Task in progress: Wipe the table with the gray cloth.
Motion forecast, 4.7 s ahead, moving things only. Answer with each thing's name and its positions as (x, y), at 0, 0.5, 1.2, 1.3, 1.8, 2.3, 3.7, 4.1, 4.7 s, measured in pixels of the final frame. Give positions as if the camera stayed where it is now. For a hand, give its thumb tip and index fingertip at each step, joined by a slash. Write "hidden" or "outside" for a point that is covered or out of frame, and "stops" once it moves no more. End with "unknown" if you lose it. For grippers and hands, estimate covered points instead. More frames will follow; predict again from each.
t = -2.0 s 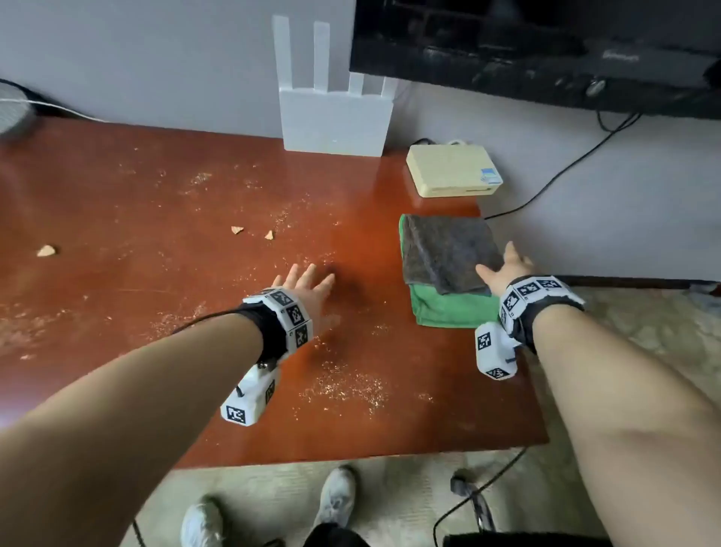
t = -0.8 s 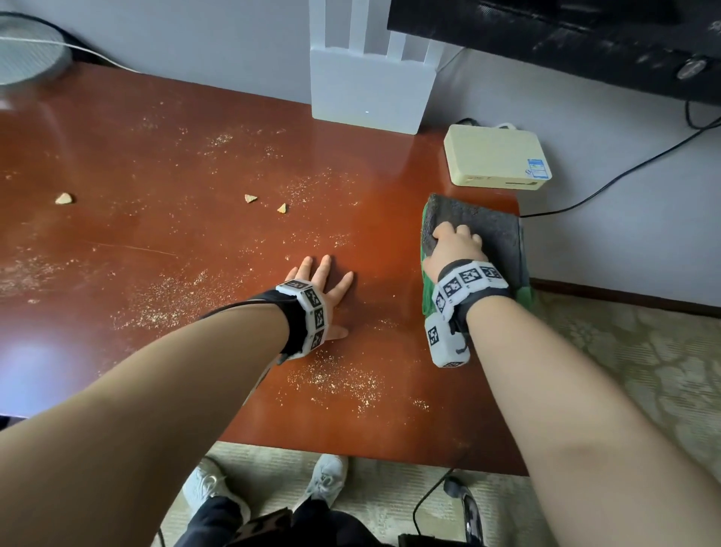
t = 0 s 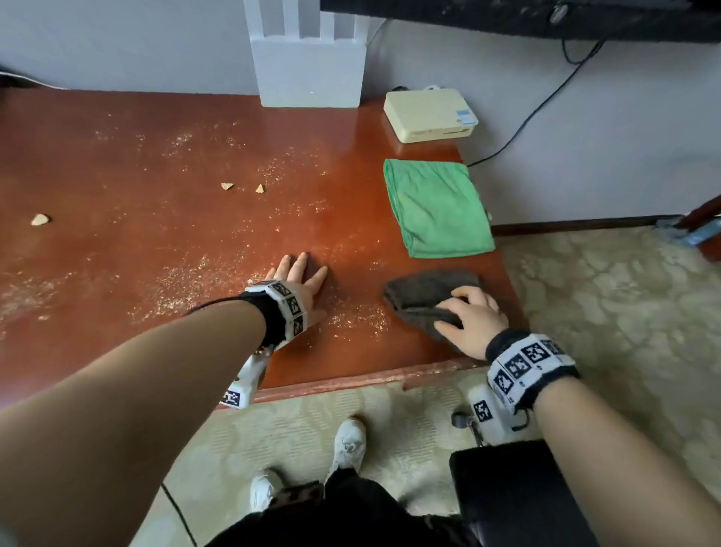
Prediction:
gray cloth: (430, 298) (414, 311) (440, 291) (488, 290) (493, 289) (481, 285) (326, 241) (312, 295) (309, 229)
left hand: (327, 314)/(325, 268) (325, 333)/(322, 287) (341, 351)/(324, 284) (341, 351)/(324, 284) (346, 351)/(325, 282) (347, 351)/(326, 282) (289, 341)/(259, 266) (291, 326)/(256, 257) (286, 299)/(243, 242)
right hand: (436, 319)/(437, 304) (408, 321)/(407, 294) (457, 301)/(444, 277) (494, 303)/(491, 281) (498, 303)/(498, 280) (486, 297)/(488, 273) (343, 243)/(324, 222) (330, 285)/(298, 277) (326, 226)/(302, 210)

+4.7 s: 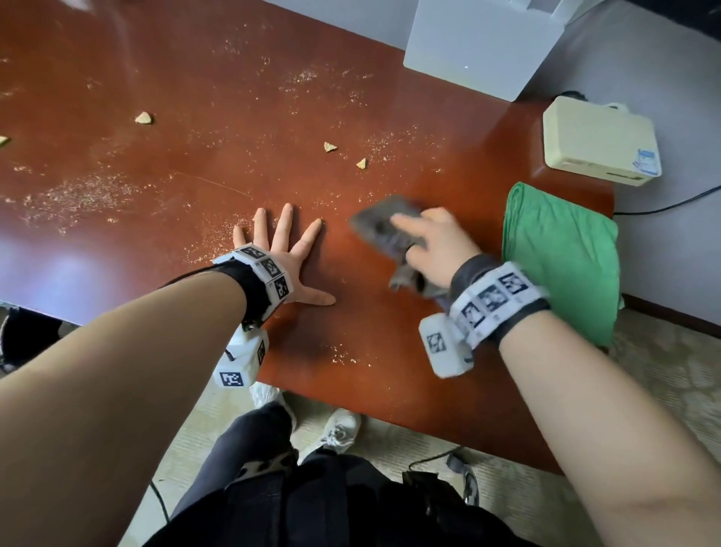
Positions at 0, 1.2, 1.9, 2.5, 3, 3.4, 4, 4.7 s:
gray cloth: (394, 235) (465, 148) (461, 141) (451, 139) (429, 120) (393, 87) (362, 64) (482, 129)
left hand: (338, 302)/(320, 219) (321, 228)/(310, 157) (321, 228)/(309, 155) (321, 227)/(310, 156) (254, 176)/(247, 119) (252, 176)/(244, 114) (252, 178)/(245, 111) (287, 169)/(261, 99)
right hand: (415, 242)/(395, 211) (470, 159)/(476, 130) (454, 162)/(460, 138) (448, 164)/(451, 140) (418, 143)/(430, 122) (390, 104)/(396, 78) (365, 80)/(367, 59) (470, 146)/(485, 133)

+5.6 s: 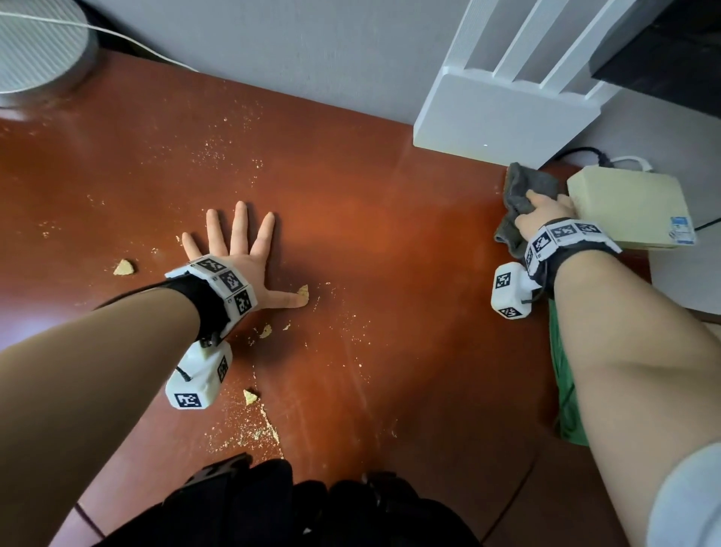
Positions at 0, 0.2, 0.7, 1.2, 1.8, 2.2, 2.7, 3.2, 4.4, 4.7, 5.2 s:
gray cloth: (523, 197) (435, 214) (477, 219) (447, 247) (393, 279) (484, 221) (434, 221) (466, 220) (351, 162) (289, 151) (284, 124)
left hand: (315, 300)/(270, 213) (315, 300)/(271, 213) (313, 299)/(270, 214) (301, 301)/(269, 224) (268, 368)/(245, 295) (279, 363)/(264, 268) (279, 364)/(265, 267) (289, 359)/(265, 262) (209, 289)/(183, 204) (121, 224)/(83, 170) (125, 229)/(87, 169)
right hand: (523, 217)/(530, 191) (446, 231)/(433, 202) (483, 247)/(475, 210) (445, 276)/(446, 236) (410, 303)/(392, 266) (476, 247)/(494, 217) (444, 242)/(444, 205) (473, 243)/(472, 211) (357, 177)/(356, 150) (296, 162)/(292, 138) (287, 140)/(289, 116)

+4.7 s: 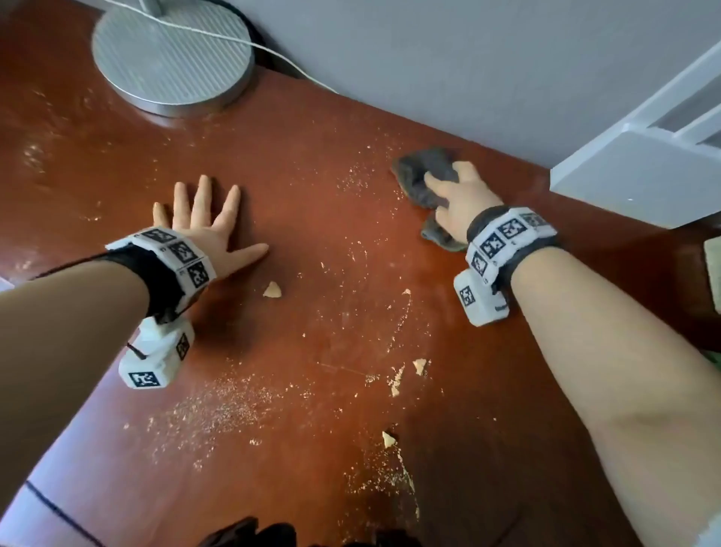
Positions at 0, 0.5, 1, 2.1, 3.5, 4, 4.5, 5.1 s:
gray cloth: (429, 187) (425, 159) (417, 135) (330, 171) (249, 148) (310, 139) (425, 199) (309, 282)
left hand: (272, 246)/(238, 188) (277, 252)/(242, 187) (279, 261)/(242, 185) (277, 278)/(242, 183) (176, 265)/(117, 182) (174, 269)/(119, 183) (179, 267)/(135, 197) (265, 368)/(220, 267)
right hand: (438, 199)/(432, 173) (429, 175)/(429, 150) (414, 154)/(412, 126) (329, 136)/(336, 117) (264, 143)/(234, 108) (323, 136)/(313, 105) (447, 197)/(450, 151) (337, 271)/(311, 231)

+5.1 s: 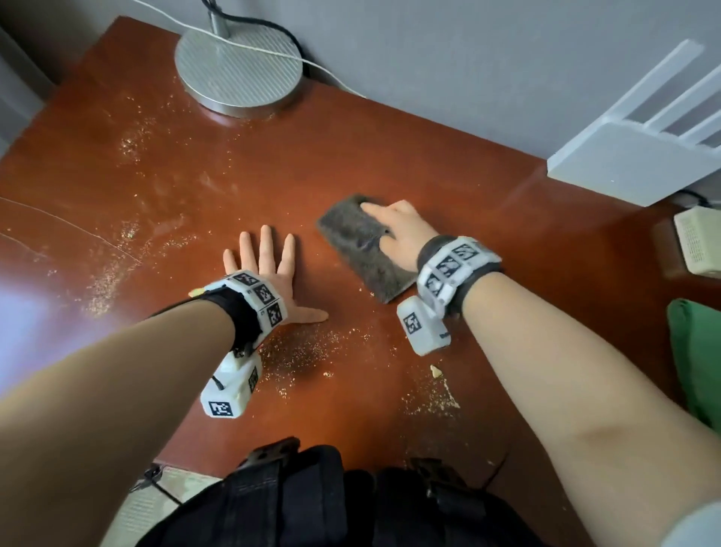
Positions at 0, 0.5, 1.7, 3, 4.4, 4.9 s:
gray cloth: (363, 245) (458, 197) (562, 343) (592, 428) (603, 445) (547, 455)
left hand: (332, 313)/(288, 234) (337, 314)/(294, 232) (342, 314)/(302, 239) (381, 455)/(361, 364) (391, 477)/(367, 380) (387, 492)/(367, 381)
right hand: (387, 233)/(363, 203) (476, 206)/(463, 173) (574, 359)/(582, 324) (607, 453)/(622, 413) (609, 477)/(624, 436) (587, 476)/(577, 420)

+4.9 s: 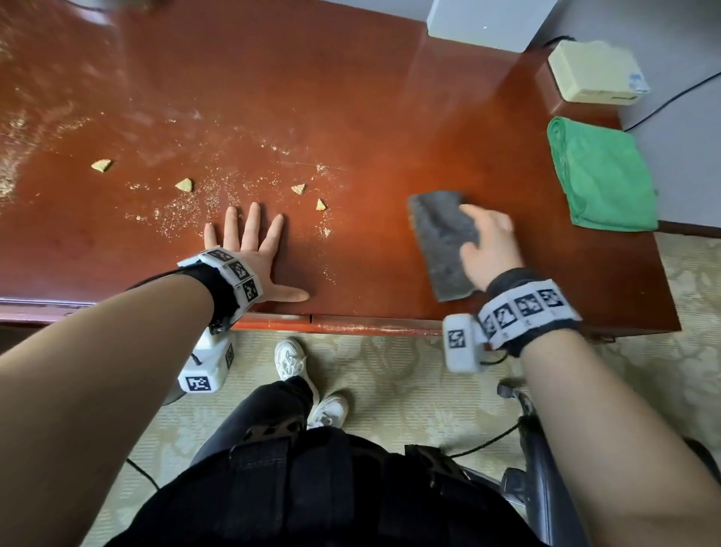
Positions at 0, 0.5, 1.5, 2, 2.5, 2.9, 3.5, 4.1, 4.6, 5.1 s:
gray cloth: (444, 241) (372, 287) (509, 172) (425, 226) (447, 222) (487, 190) (489, 181) (355, 222) (485, 235) (466, 241)
left hand: (312, 296)/(280, 215) (313, 295)/(281, 213) (312, 294)/(280, 214) (312, 295)/(280, 215) (312, 294)/(280, 213) (312, 294)/(280, 213) (321, 280)/(285, 200) (322, 275)/(287, 197) (323, 274)/(287, 196) (255, 270)/(228, 195)
right hand: (473, 242)/(462, 206) (405, 282)/(376, 258) (493, 210)/(498, 169) (425, 244)/(423, 212) (453, 247)/(444, 209) (491, 190)/(496, 171) (491, 185)/(494, 158) (387, 223)/(348, 207) (491, 246)/(489, 214) (472, 254)/(477, 220)

